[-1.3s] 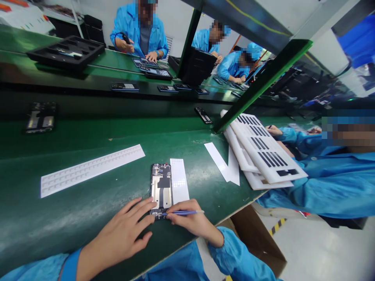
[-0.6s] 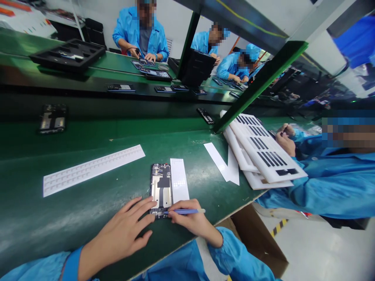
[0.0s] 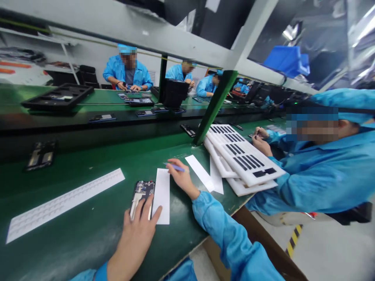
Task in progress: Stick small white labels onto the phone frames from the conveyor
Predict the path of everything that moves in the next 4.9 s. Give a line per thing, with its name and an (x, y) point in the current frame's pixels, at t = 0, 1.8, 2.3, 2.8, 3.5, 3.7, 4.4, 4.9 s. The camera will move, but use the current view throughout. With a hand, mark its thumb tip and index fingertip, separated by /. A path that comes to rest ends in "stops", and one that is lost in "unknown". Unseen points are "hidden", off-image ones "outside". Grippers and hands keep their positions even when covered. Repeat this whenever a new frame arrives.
purple tweezers: (175, 166) (164, 187) (165, 181) (175, 166) (170, 165) stops
black phone frame: (142, 201) (152, 129) stops
black phone frame: (42, 155) (28, 168) (23, 162) (69, 152) (140, 207) stops
left hand: (150, 221)/(161, 209) (59, 160)/(47, 158) (67, 152)/(68, 152) (81, 164)/(84, 166) (152, 191)/(157, 182) (151, 187)/(156, 177) stops
right hand: (168, 167)/(168, 164) (159, 188)/(156, 181) (158, 182)/(157, 175) (180, 158)/(165, 165) (160, 168)/(160, 169) (161, 169)/(160, 170) (160, 168)/(160, 169) (158, 166)/(160, 170)

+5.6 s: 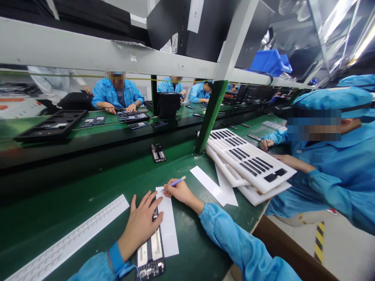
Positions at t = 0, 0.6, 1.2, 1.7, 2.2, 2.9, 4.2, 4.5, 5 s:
purple tweezers: (175, 183) (175, 183) (175, 183) (175, 184) (176, 184) (177, 185) (161, 206) stops
left hand: (159, 211)/(163, 199) (159, 211)/(163, 199) (159, 211)/(163, 199) (159, 211)/(163, 199) (159, 211)/(163, 199) (156, 210)/(157, 199) (145, 252)/(140, 219) (146, 251)/(140, 219) (142, 246)/(143, 220)
right hand: (163, 185)/(166, 189) (163, 187)/(165, 191) (163, 186)/(166, 190) (164, 188)/(164, 190) (164, 188)/(165, 190) (164, 189)/(165, 191) (146, 216)/(147, 218) (146, 216)/(147, 219) (147, 211)/(150, 214)

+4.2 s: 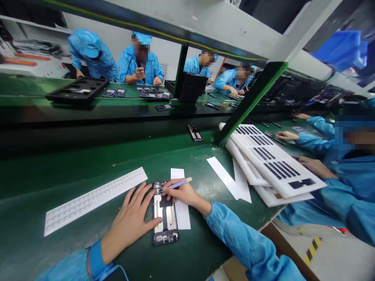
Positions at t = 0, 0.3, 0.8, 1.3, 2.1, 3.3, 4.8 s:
purple tweezers: (178, 184) (177, 184) (178, 184) (149, 174) (112, 189) (113, 188) (193, 237)
left hand: (159, 218)/(156, 191) (159, 218)/(156, 191) (156, 213)/(158, 192) (110, 207)/(108, 193) (84, 215)/(91, 201) (84, 215)/(91, 200) (152, 252)/(163, 240)
right hand: (163, 189)/(163, 191) (163, 189)/(162, 192) (165, 186)/(165, 189) (128, 182)/(133, 183) (97, 201)/(98, 201) (95, 200)/(99, 199) (176, 236)/(173, 238)

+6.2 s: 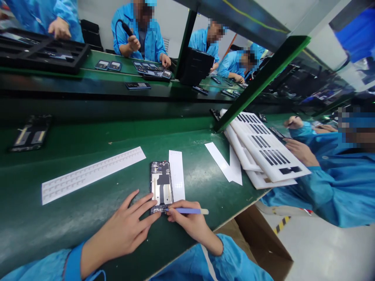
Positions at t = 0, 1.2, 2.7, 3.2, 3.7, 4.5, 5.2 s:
purple tweezers: (187, 211) (185, 211) (194, 157) (194, 154) (194, 157) (186, 148) (187, 149)
black phone frame: (161, 187) (161, 187) (144, 119) (158, 120) stops
black phone frame: (32, 133) (32, 133) (32, 133) (80, 149) (123, 164) (147, 193) (147, 193)
left hand: (149, 223)/(162, 214) (151, 222)/(160, 211) (144, 125)/(143, 123) unknown
right hand: (170, 210)/(168, 211) (168, 212)/(167, 214) (188, 153)/(183, 155) (187, 151)/(183, 153) (186, 154)/(183, 156) (177, 146)/(176, 150) (178, 147)/(176, 151)

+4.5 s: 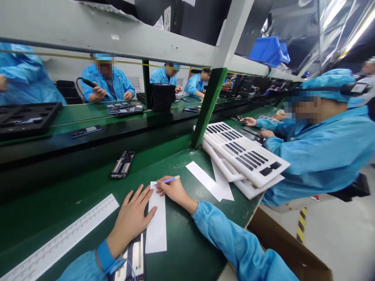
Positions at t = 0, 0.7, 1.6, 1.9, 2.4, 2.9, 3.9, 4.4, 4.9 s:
purple tweezers: (168, 180) (169, 181) (172, 182) (158, 205) (147, 206) (145, 208) (70, 242) (69, 242) (133, 256)
left hand: (155, 207)/(154, 190) (155, 207)/(154, 190) (149, 205)/(147, 190) (120, 251)/(118, 227) (123, 252)/(123, 225) (122, 252)/(127, 227) outside/(45, 260) outside/(45, 261) outside/(57, 265)
right hand: (157, 182)/(158, 185) (158, 182)/(159, 185) (159, 183)/(160, 184) (141, 211)/(144, 211) (130, 220)/(133, 219) (133, 216)/(135, 217) (46, 261)/(56, 259) (40, 266)/(54, 260) (107, 270)/(114, 265)

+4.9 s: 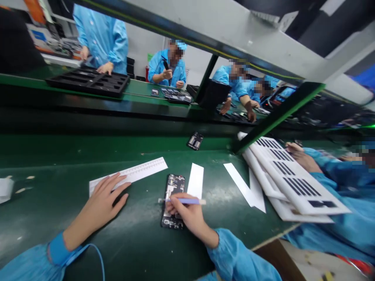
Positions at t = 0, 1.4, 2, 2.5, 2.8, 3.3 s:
purple tweezers: (186, 201) (199, 229) (202, 225) (197, 230) stops
left hand: (125, 196)/(130, 183) (161, 233)/(171, 222) (161, 236)/(172, 224) (164, 234)/(171, 225) stops
right hand: (171, 199)/(169, 201) (185, 223)/(181, 224) (187, 221)/(185, 213) (182, 228)/(180, 224) (183, 227)/(180, 226) (183, 226)/(180, 227)

